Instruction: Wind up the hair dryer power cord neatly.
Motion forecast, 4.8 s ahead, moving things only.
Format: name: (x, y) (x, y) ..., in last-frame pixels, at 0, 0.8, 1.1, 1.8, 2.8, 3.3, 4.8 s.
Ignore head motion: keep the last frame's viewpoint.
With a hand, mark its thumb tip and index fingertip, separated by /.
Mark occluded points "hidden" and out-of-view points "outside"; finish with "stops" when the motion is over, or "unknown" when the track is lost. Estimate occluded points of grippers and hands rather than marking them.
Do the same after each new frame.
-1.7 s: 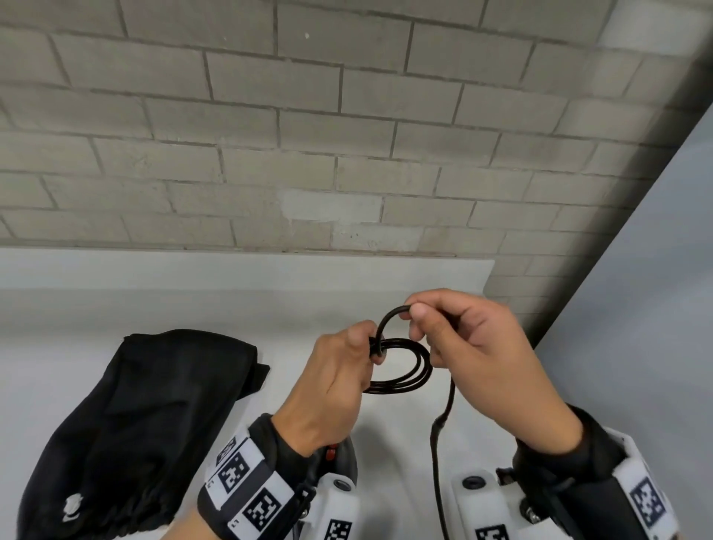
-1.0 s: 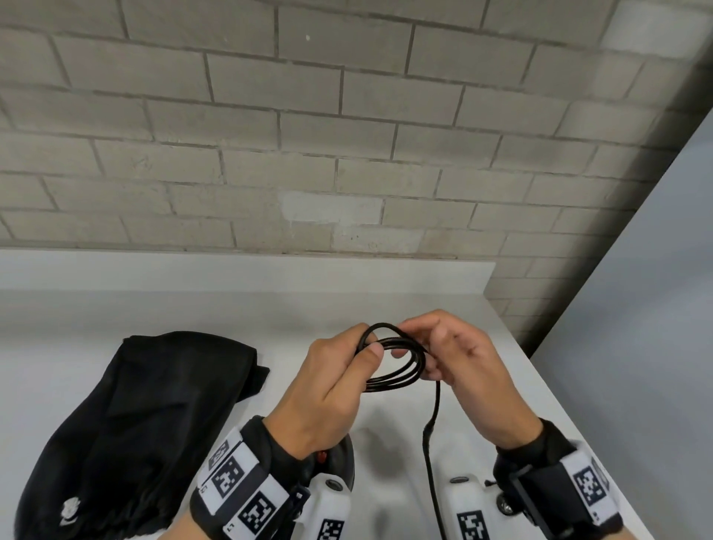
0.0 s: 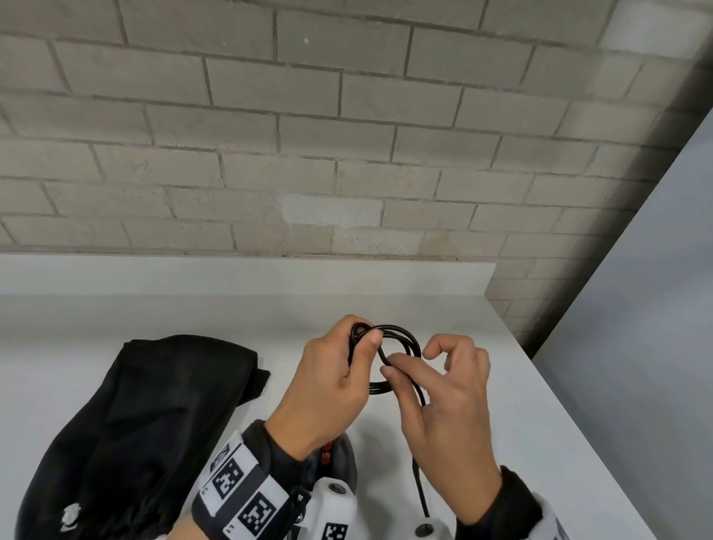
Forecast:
black power cord: (390, 354) (406, 361) (415, 378) (420, 358) (410, 375) (423, 372) (389, 328)
black hair dryer with red buttons: (338, 461) (347, 469) (348, 474) (353, 477) (345, 467) (346, 476) (334, 427)
left hand: (376, 328)/(381, 346) (392, 339)/(399, 320) (396, 341)/(400, 339) (408, 338)/(410, 338) (386, 321)/(399, 343) (400, 324)/(408, 349) (360, 294)/(367, 310)
right hand: (391, 370)/(384, 364) (405, 384)/(395, 388) (448, 362)/(425, 368) (427, 359)/(429, 352) (393, 333)/(393, 302) (439, 284)/(427, 300) (394, 371)/(397, 360)

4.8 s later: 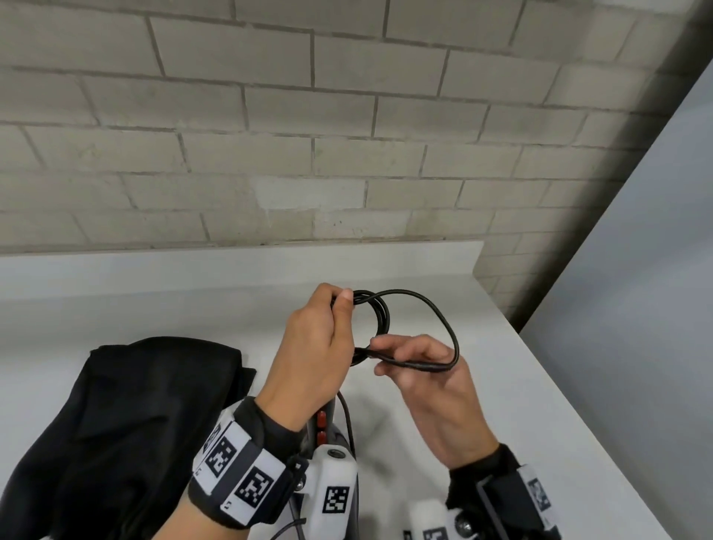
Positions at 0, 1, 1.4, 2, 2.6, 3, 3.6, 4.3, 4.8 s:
black power cord: (381, 325) (413, 344) (381, 335) (377, 326) (397, 340) (409, 349) (368, 338) (387, 341) (373, 337)
black hair dryer with red buttons: (328, 436) (335, 458) (328, 456) (328, 435) (330, 440) (335, 449) (312, 452) (325, 442) (313, 439)
left hand: (347, 289)/(355, 305) (378, 308)/(383, 324) (348, 296)/(354, 312) (355, 291)/(360, 309) (364, 299)/(368, 324) (376, 303)/(377, 327) (327, 295)/(333, 323) (357, 297)/(356, 326) (336, 295)/(341, 321)
right hand: (389, 374)/(391, 359) (594, 241)/(600, 235) (449, 345)/(474, 316) (384, 350)/(383, 304) (456, 317)/(444, 300) (546, 143)/(530, 161) (548, 405)/(544, 422) (449, 304)/(432, 293) unknown

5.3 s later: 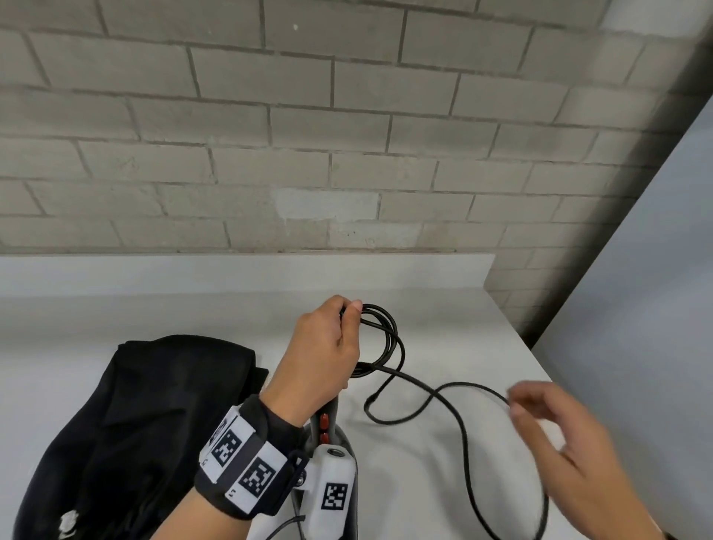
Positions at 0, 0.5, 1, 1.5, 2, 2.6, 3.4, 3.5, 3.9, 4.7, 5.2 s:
black power cord: (385, 347) (373, 338) (383, 348) (388, 348) (411, 371) (419, 386) (405, 366) (407, 366) (402, 365) (402, 365) (419, 372)
black hair dryer with red buttons: (328, 434) (320, 434) (323, 442) (329, 452) hidden hidden (319, 474) (318, 473) (318, 466) hidden hidden
left hand: (357, 301)/(360, 326) (338, 299)/(341, 323) (354, 304)/(346, 340) (368, 313)/(361, 351) (417, 384)/(392, 347) (408, 376)/(396, 374) (379, 354)/(381, 336) (381, 352)/(390, 340) (370, 335)/(375, 356) (382, 333)/(381, 350) (394, 346)/(403, 339)
right hand: (501, 407)/(501, 400) (472, 373)/(468, 390) (430, 469)/(427, 455) (392, 376)/(398, 390) (424, 315)/(420, 332) (405, 298)/(399, 313) (391, 389)/(384, 388) (395, 392)/(391, 396) (390, 396)/(417, 351) (413, 359)/(400, 378) (458, 332)/(436, 323)

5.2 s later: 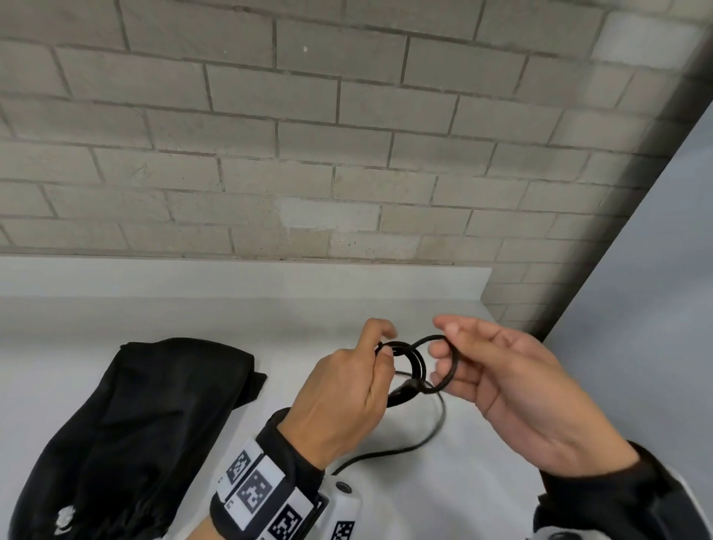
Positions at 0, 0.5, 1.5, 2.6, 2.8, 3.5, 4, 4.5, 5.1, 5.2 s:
black power cord: (412, 373) (408, 370) (412, 375) (392, 370) (388, 362) (372, 345) (375, 352) (392, 365) (384, 371) (387, 371)
black hair dryer with red buttons: hidden hidden hidden hidden hidden (286, 437) (292, 439) (291, 445) (290, 453) (292, 455)
left hand: (389, 348)/(398, 342) (414, 368)/(392, 369) (405, 348)/(386, 372) (386, 340)/(363, 370) (382, 330)/(361, 364) (360, 316)/(339, 351) (368, 320)/(343, 353) (390, 337)/(366, 365) (372, 330)/(346, 360) (376, 333)/(352, 360)
right hand: (449, 335)/(430, 327) (441, 340)/(442, 297) (470, 336)/(452, 347) (557, 372)/(544, 330) (520, 421)/(542, 346) (647, 309)/(634, 311) (523, 442)/(522, 395) (369, 398)/(367, 390) (594, 447)/(565, 454) (565, 438)/(539, 449)

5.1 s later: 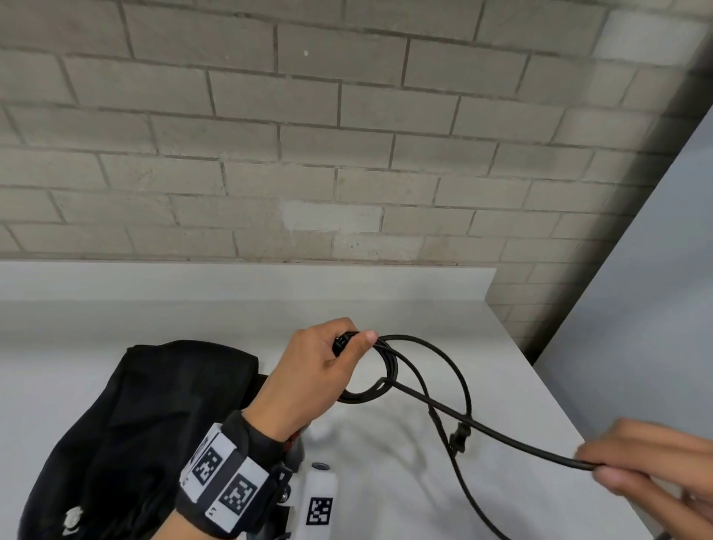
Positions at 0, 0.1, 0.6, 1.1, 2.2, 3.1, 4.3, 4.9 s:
black power cord: (385, 372) (388, 372) (361, 356) (376, 361) (368, 370) (382, 402) (378, 387) (384, 396)
black hair dryer with red buttons: (292, 454) (294, 456) (283, 440) (292, 454) (287, 457) (255, 416) (319, 486) (330, 492)
left hand: (373, 331)/(348, 361) (377, 334)/(354, 361) (349, 315)/(338, 344) (373, 326)/(354, 356) (354, 334)/(343, 369) (378, 389)/(373, 354) (385, 384)/(368, 367) (382, 384)/(349, 342)
right hand: (596, 448)/(568, 455) (567, 438)/(541, 450) (569, 473)/(560, 457) (333, 448)/(348, 403) (389, 365)/(387, 333) (363, 355)/(357, 362) (379, 325)/(378, 335) (367, 334)/(371, 352)

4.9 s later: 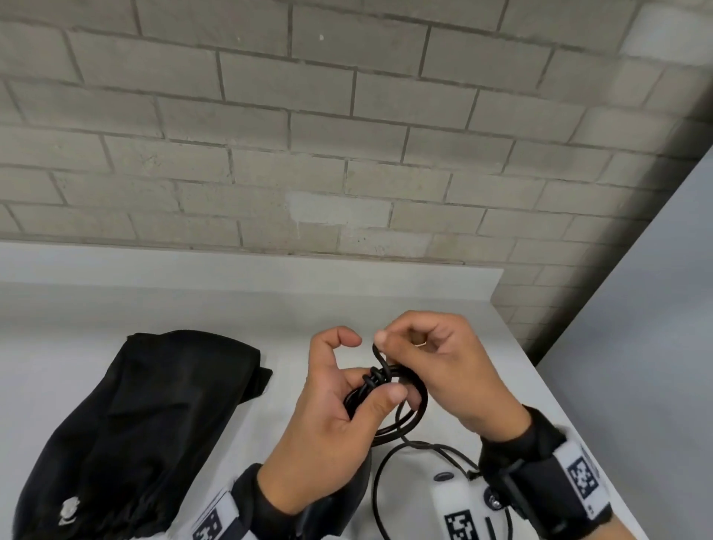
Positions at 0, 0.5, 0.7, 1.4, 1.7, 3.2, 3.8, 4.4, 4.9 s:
black power cord: (397, 401) (385, 394) (374, 382) (370, 371) (370, 368) (375, 363) (365, 365) (370, 359) (340, 348)
black hair dryer with red buttons: (340, 501) (344, 491) (344, 479) (344, 476) (346, 476) (338, 459) (332, 455) (340, 450) (334, 448)
left hand: (397, 390)/(361, 344) (381, 368)/(383, 358) (355, 365)/(364, 348) (346, 338)/(359, 367) (352, 342)/(361, 357) (344, 318)/(353, 350) (340, 313)/(341, 355) (349, 314)/(350, 348) (314, 302)/(320, 341)
right hand: (380, 336)/(383, 354) (389, 341)/(365, 367) (372, 386)/(360, 379) (368, 390)/(368, 380) (367, 381)/(364, 386) (470, 339)/(424, 353) (494, 516)/(493, 507) (609, 443)/(604, 446) unknown

